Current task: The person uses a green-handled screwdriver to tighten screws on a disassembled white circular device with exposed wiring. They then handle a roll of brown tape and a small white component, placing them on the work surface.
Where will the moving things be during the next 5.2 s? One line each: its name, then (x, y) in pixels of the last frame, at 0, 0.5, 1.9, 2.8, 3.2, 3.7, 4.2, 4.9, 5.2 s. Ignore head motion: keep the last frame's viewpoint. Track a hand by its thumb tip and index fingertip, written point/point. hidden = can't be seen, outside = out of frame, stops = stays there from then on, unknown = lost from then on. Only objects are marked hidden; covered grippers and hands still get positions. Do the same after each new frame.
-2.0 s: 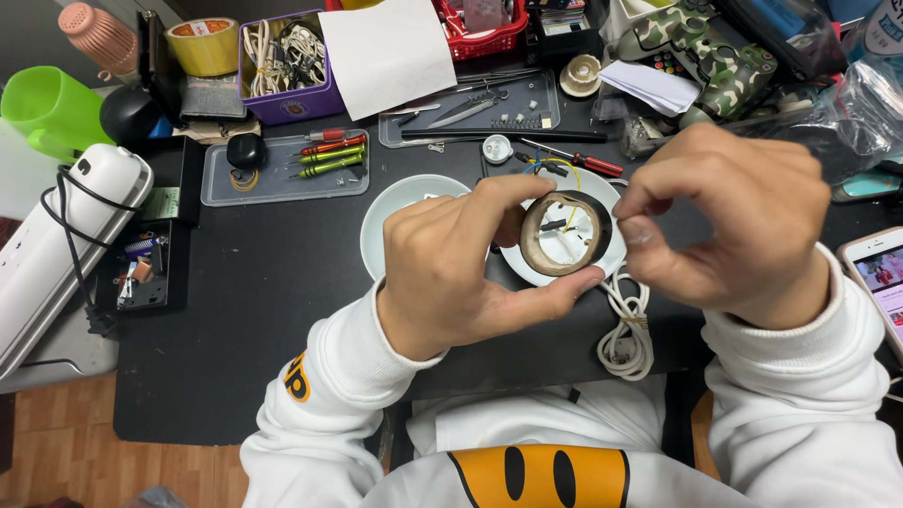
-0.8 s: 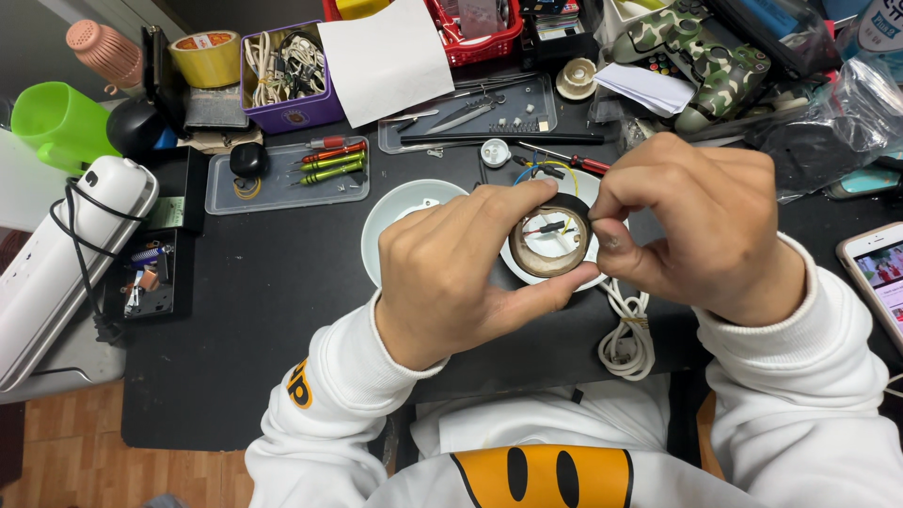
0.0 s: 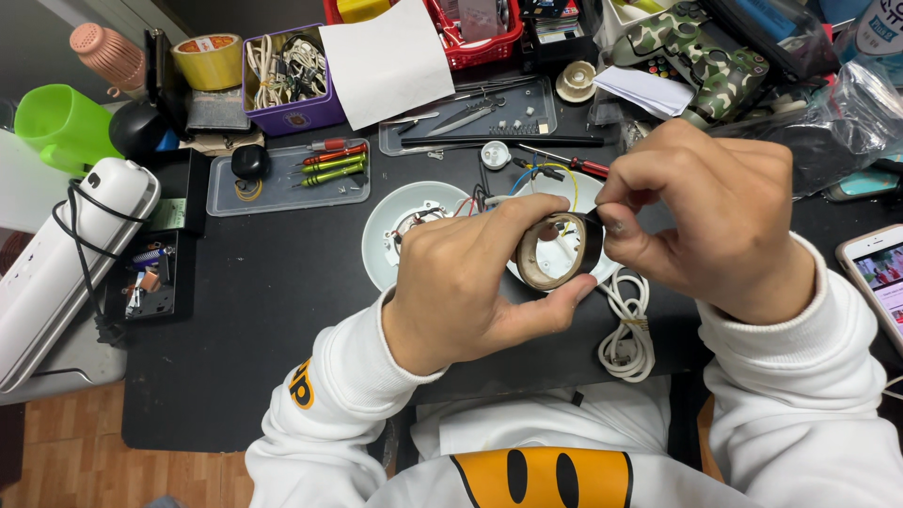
roll of black tape with brown core: (559, 248) (556, 246) (570, 252) (615, 275) (631, 320) (629, 351) (631, 359) (633, 353) (640, 350)
left hand: (592, 278)/(559, 209) (578, 272)/(562, 199) (594, 268)/(587, 213) (639, 333)/(648, 238) (647, 343)/(661, 295) (659, 390)/(668, 352) (657, 398)/(670, 359) (651, 378)/(648, 342) (649, 359)/(662, 335)
right hand: (606, 192)/(618, 189) (582, 264)/(584, 207) (594, 215)/(617, 200) (664, 251)/(674, 225) (670, 308)/(673, 270) (672, 338)/(674, 313) (671, 336)/(672, 315) (651, 320)/(668, 306) (659, 352)/(663, 331)

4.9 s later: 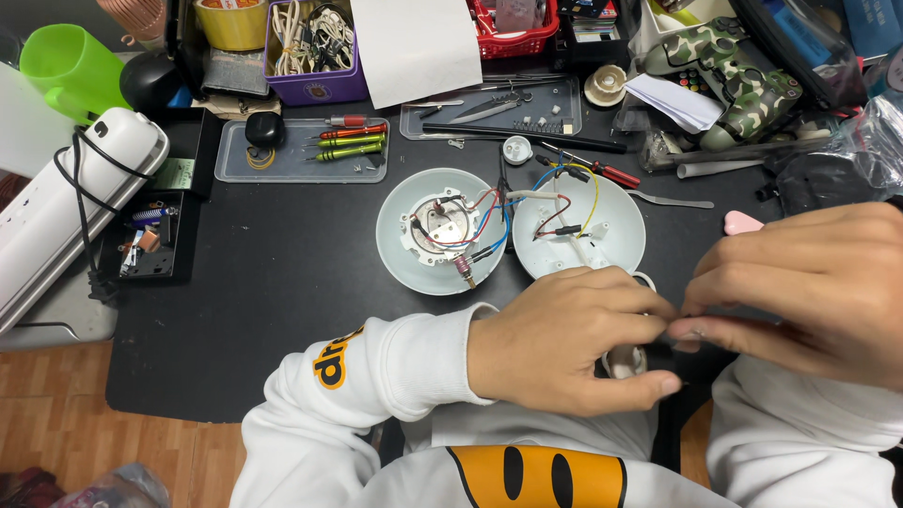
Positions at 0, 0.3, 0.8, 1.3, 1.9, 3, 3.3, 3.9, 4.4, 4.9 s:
roll of black tape with brown core: (653, 360) (658, 358) (660, 359) (655, 373) (662, 382) (655, 376) (653, 380) (654, 382) (654, 383) (659, 389)
small folded white paper: (673, 103) (673, 103) (673, 103) (673, 103) (673, 103) (673, 103) (673, 103) (673, 103) (738, 43) (746, 68)
camouflage game controller: (725, 72) (725, 72) (725, 72) (725, 72) (725, 72) (725, 72) (721, 37) (719, 51) (703, 53) (703, 53)
long black tube: (525, 135) (525, 135) (525, 135) (525, 135) (506, 147) (529, 145) stops
left hand: (672, 387)/(665, 351) (668, 367)/(680, 345) (671, 398)/(621, 382) (668, 409)/(608, 388) (665, 411)/(618, 393) (657, 407)/(607, 383) (658, 407)/(600, 386) (660, 410)/(601, 389) (661, 411)/(596, 392) (657, 398)/(630, 387)
right hand: (678, 329)/(694, 317) (683, 361)/(687, 341) (608, 180)/(618, 170) (533, 109)/(519, 76) (546, 109)/(534, 105) (678, 171)/(682, 79) (727, 150)/(708, 93) (667, 159)/(664, 85) (778, 55)/(768, 30) (794, 83)/(745, 46)

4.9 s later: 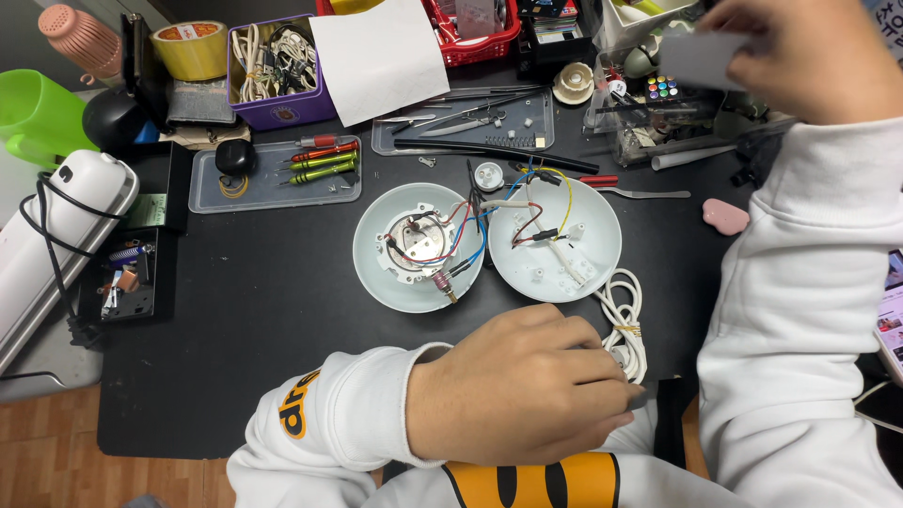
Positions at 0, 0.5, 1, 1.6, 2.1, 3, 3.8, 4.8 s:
roll of black tape with brown core: (635, 398) (633, 407) (627, 411) (622, 414) (623, 415) (621, 416) (622, 419) (624, 423)
small folded white paper: (703, 59) (662, 83) (656, 105) (636, 100) (731, 101) stops
small white die: (617, 87) (617, 87) (617, 87) (617, 87) (615, 90) (613, 87) (584, 102) (577, 122)
left hand: (633, 408)/(607, 397) (610, 400)/(621, 396) (597, 396)/(621, 399) (594, 406)/(619, 401) stops
right hand: (755, 66)/(704, 33) (709, 72)/(671, 64) (691, 88)/(673, 94) (643, 86)/(660, 75) (641, 96)/(614, 77) (628, 88)/(617, 76) (609, 112)/(588, 94) (598, 131)/(571, 116)

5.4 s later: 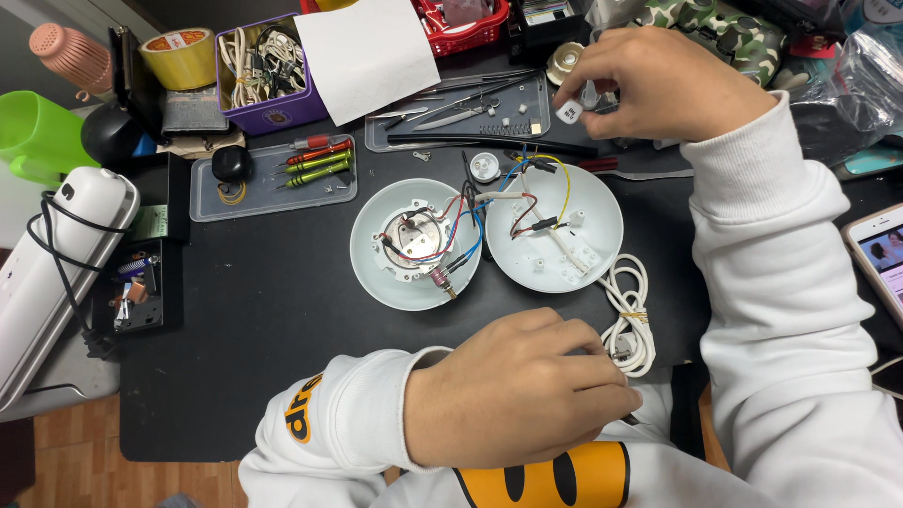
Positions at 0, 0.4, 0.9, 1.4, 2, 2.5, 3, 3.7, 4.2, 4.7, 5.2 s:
camouflage game controller: (715, 34) (715, 34) (715, 34) (715, 34) (715, 34) (715, 34) (715, 34) (715, 34) (675, 20) (715, 11) (693, 18)
right hand: (594, 120)/(562, 106) (592, 125)/(559, 112) (569, 119)/(561, 112) (571, 127)/(548, 116) (575, 128)/(542, 121) (572, 119)/(551, 108) (566, 110)/(557, 93) (583, 90)/(568, 68) (682, 71)/(683, 46) (732, 48)/(739, 34) (723, 56)/(728, 25)

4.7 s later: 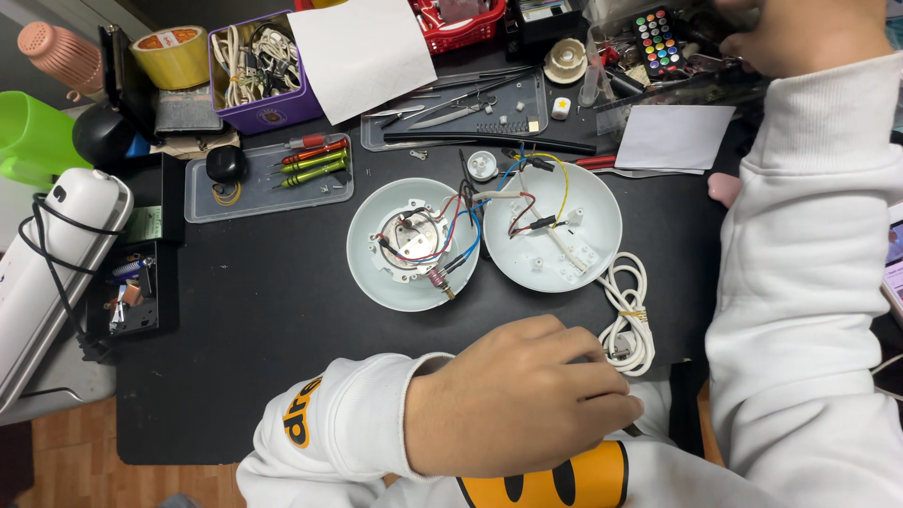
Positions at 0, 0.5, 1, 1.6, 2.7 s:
small folded white paper: (673, 138) (673, 138) (673, 138) (657, 165) (707, 85)
camouflage game controller: (713, 7) (690, 14) (709, 15) stops
left hand: (604, 394)/(602, 410) (598, 400)/(608, 408) (596, 401)/(606, 410) (597, 404)/(611, 406) (599, 393)/(618, 400)
right hand: (729, 44)/(736, 30) (721, 52)/(725, 21) (674, 118)/(678, 93) (663, 129)/(663, 120) (762, 84)/(764, 92)

